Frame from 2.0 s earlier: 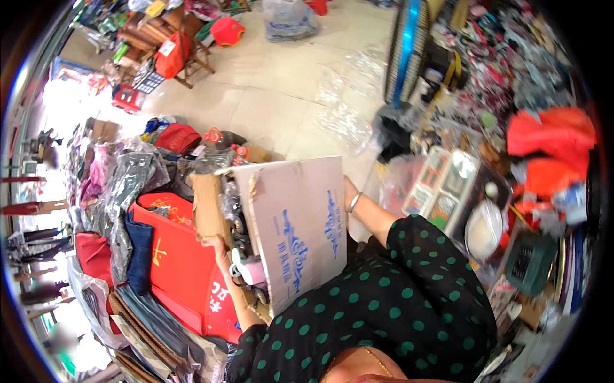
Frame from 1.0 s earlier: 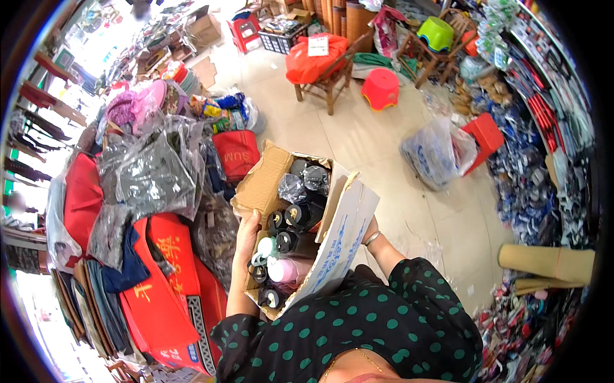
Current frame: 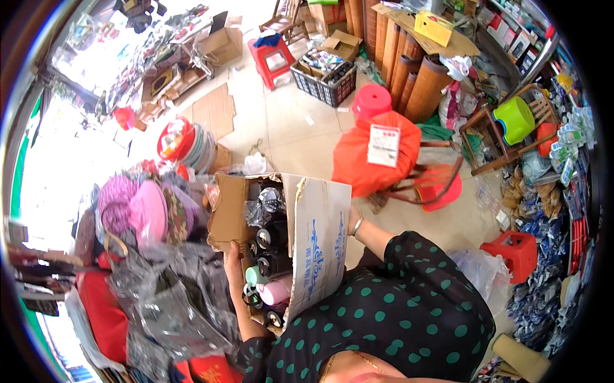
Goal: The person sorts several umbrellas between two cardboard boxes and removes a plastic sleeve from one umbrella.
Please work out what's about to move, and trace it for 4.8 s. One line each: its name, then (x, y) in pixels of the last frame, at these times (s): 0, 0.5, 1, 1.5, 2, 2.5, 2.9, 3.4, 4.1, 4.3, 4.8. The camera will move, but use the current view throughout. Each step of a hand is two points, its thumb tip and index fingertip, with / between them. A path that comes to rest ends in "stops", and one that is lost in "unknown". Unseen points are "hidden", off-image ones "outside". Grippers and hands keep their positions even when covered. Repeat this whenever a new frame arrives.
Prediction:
white cardboard box with blue print: (286, 247) (247, 117) (257, 48) (273, 16) (287, 21) (311, 66) (306, 88) (307, 91) (301, 87) (301, 84) (301, 76)
left hand: (229, 241)/(232, 233) (209, 112)/(214, 114) (225, 51)/(232, 55) (251, 25)/(256, 29) (270, 42)/(266, 43) (291, 79)/(294, 85) (289, 98)/(291, 103) (292, 108)/(286, 110) (295, 105)/(294, 108) (295, 104)/(295, 107) (303, 89)/(300, 89)
right hand: (334, 197)/(321, 202) (299, 119)/(288, 119) (304, 56)/(295, 58) (317, 28)/(307, 30) (314, 28)/(306, 32) (323, 70)/(320, 78) (316, 84)/(321, 94) (316, 90)/(317, 96) (309, 91)/(307, 90) (312, 85)/(308, 86) (330, 73)/(328, 73)

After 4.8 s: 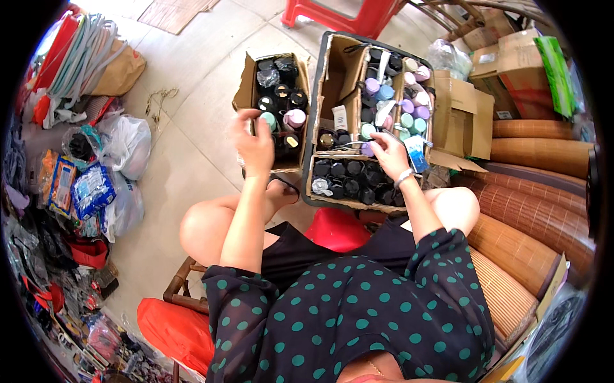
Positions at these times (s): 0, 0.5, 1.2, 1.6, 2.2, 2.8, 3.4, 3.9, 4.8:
narrow, nearly empty cardboard box: (341, 96) (337, 93) (339, 92) (338, 93) (340, 94) (341, 90) (352, 85) (373, 87) (472, 83)
left hand: (262, 121)/(254, 115) (319, 123)/(312, 112) (320, 111)/(311, 108) (323, 124)/(312, 114) (323, 123)/(313, 115) (321, 116)/(315, 112) (327, 112)/(313, 102) (341, 106)/(328, 91) (411, 134)/(387, 92)
right hand: (370, 143)/(371, 134) (351, 122)/(359, 116) (345, 110)/(355, 107) (349, 113)/(358, 104) (347, 111)/(354, 111) (357, 114)/(363, 118) (357, 106)/(375, 115) (391, 101)/(397, 106) (484, 102)/(468, 108)

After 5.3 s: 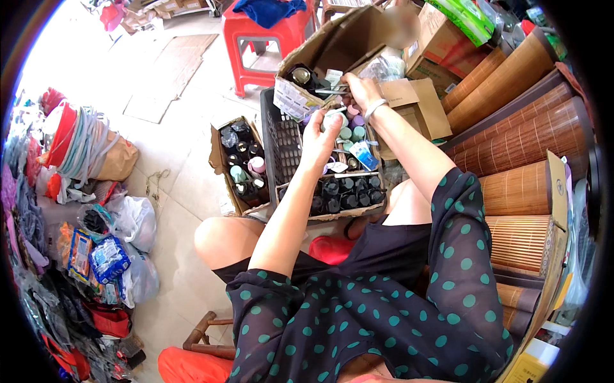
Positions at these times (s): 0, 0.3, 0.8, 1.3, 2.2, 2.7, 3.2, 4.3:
narrow, nearly empty cardboard box: (336, 59) (326, 58) (313, 58) (316, 60) (298, 72) (302, 74) (309, 77) (301, 85)
folded umbrella with mint-green handle and white tag: (330, 122) (336, 123) (332, 124) (331, 121) (318, 136) (319, 133) (313, 155) (312, 159)
left hand: (340, 114)/(336, 110) (327, 110)/(337, 112) (334, 131)/(344, 120) (328, 137)/(334, 130) (319, 137)/(321, 126) (319, 134)/(314, 126) (306, 162)/(294, 156) (315, 163)/(299, 151)
right hand: (343, 74)/(338, 86) (334, 75)/(336, 91) (328, 69)/(327, 81) (329, 73)/(331, 83) (318, 70)/(323, 85) (321, 72)/(323, 88) (328, 73)/(332, 89) (328, 81)/(331, 84)

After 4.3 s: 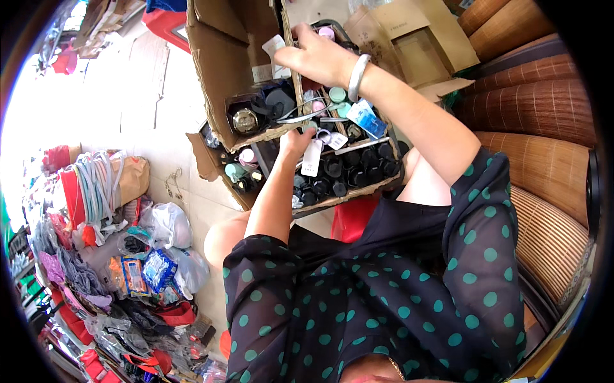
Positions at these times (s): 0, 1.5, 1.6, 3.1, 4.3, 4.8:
white cardboard box with blue print: (232, 170) (232, 170) (232, 170) (232, 170) (222, 170) (216, 179)
narrow, nearly empty cardboard box: (246, 72) (248, 70) (246, 72) (471, 22) (402, 68) (402, 68)
left hand: (314, 131)/(293, 121) (301, 113)/(291, 108) (302, 112)/(292, 105) (247, 173)/(242, 168) (230, 181)/(229, 182) (229, 197)/(227, 193)
right hand: (276, 54)/(290, 47) (272, 52)/(287, 39) (271, 53)/(285, 39) (493, 49)/(489, 46) (239, 139)/(231, 116) (223, 170)/(231, 146)

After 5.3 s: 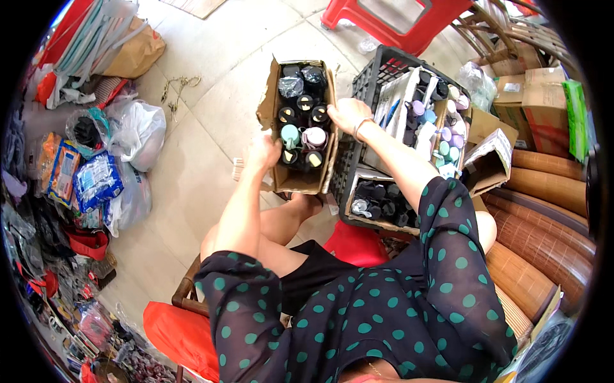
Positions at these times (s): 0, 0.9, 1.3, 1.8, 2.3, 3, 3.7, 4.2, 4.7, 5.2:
white cardboard box with blue print: (301, 124) (452, 163) (424, 143) (401, 139) (370, 108) (382, 88) (381, 100) (406, 110) (434, 145) (439, 146)
left hand: (278, 142)/(268, 145) (341, 118)/(335, 112) (305, 125)/(305, 122) (292, 136)/(287, 135) (268, 124)/(267, 127) (294, 71)/(292, 73) (299, 92)/(288, 102) (356, 100)/(335, 106) (352, 135)/(340, 135) (353, 147)/(356, 127)
right hand: (330, 108)/(339, 113) (488, 106)/(474, 109) (464, 101)/(452, 100) (459, 95)/(405, 87) (368, 159)/(383, 141) (376, 149)/(365, 152) (379, 147)/(383, 138) (392, 144)/(378, 141) (439, 118)/(469, 84) (428, 155)/(455, 130)

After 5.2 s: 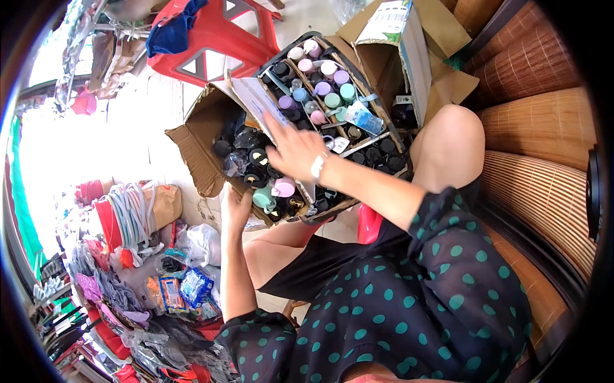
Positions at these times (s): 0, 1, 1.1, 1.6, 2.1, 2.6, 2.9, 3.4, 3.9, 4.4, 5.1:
white cardboard box with blue print: (249, 153) (262, 145) (259, 139) (277, 135) (284, 133) (282, 131) (286, 132) (279, 132) (282, 135) (283, 133) (286, 127)
navy umbrella in clear plastic sleeve: (236, 163) (236, 163) (236, 163) (236, 163) (236, 163) (236, 163) (236, 163) (236, 163) (236, 163) (216, 143) (241, 106)
left hand: (249, 188)/(242, 175) (255, 163)/(250, 159) (255, 161)/(251, 155) (268, 149)/(248, 139) (275, 145)/(254, 135) (275, 145)/(253, 135) (276, 146)/(253, 136) (263, 143)/(242, 140) (272, 137)/(247, 134) (270, 135)/(247, 132) (270, 133)/(248, 129)
right hand: (273, 151)/(272, 109) (288, 156)/(281, 115) (270, 128)/(262, 95) (278, 112)/(266, 94) (291, 113)/(270, 98) (269, 71)/(276, 64) (280, 65)/(277, 64) (283, 135)/(271, 131) (269, 96)/(261, 95) (271, 129)/(265, 117) (297, 48)/(297, 46)

